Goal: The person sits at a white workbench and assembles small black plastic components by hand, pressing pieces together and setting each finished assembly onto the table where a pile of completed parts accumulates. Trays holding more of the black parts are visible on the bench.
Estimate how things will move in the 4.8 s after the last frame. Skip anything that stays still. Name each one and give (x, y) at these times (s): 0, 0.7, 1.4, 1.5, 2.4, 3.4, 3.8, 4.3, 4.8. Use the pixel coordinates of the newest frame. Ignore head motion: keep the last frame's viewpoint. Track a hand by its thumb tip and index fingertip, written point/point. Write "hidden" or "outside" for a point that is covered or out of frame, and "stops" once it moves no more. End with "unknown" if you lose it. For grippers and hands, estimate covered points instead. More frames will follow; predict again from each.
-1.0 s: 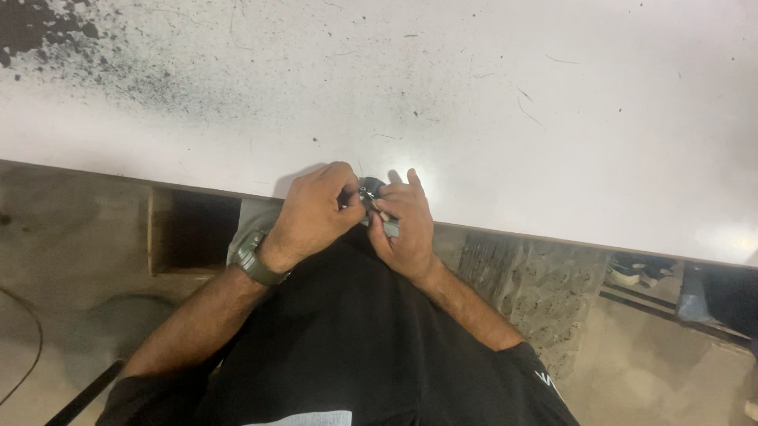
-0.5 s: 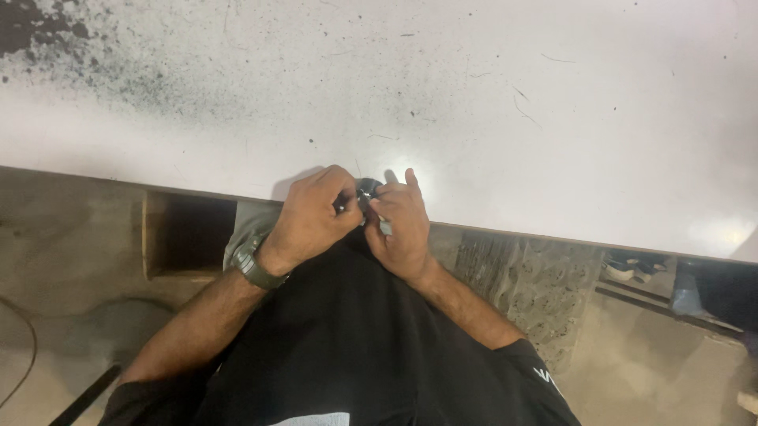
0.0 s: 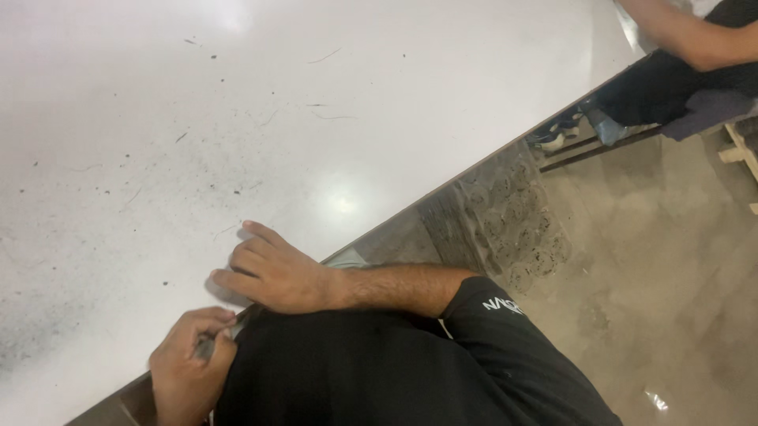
small blade cutter with taped handle: (361, 211) (481, 119) (480, 120) (480, 120) (433, 121) (172, 321) (280, 15) (59, 415) (202, 242)
left hand: (225, 329)/(221, 326) (139, 344)/(136, 345) unknown
right hand: (242, 281)/(223, 275) (481, 106)/(488, 95) (482, 110)/(493, 99) (483, 108)/(491, 99) (441, 111)/(443, 99) (169, 331)/(170, 328) outside outside (216, 249)/(214, 242)

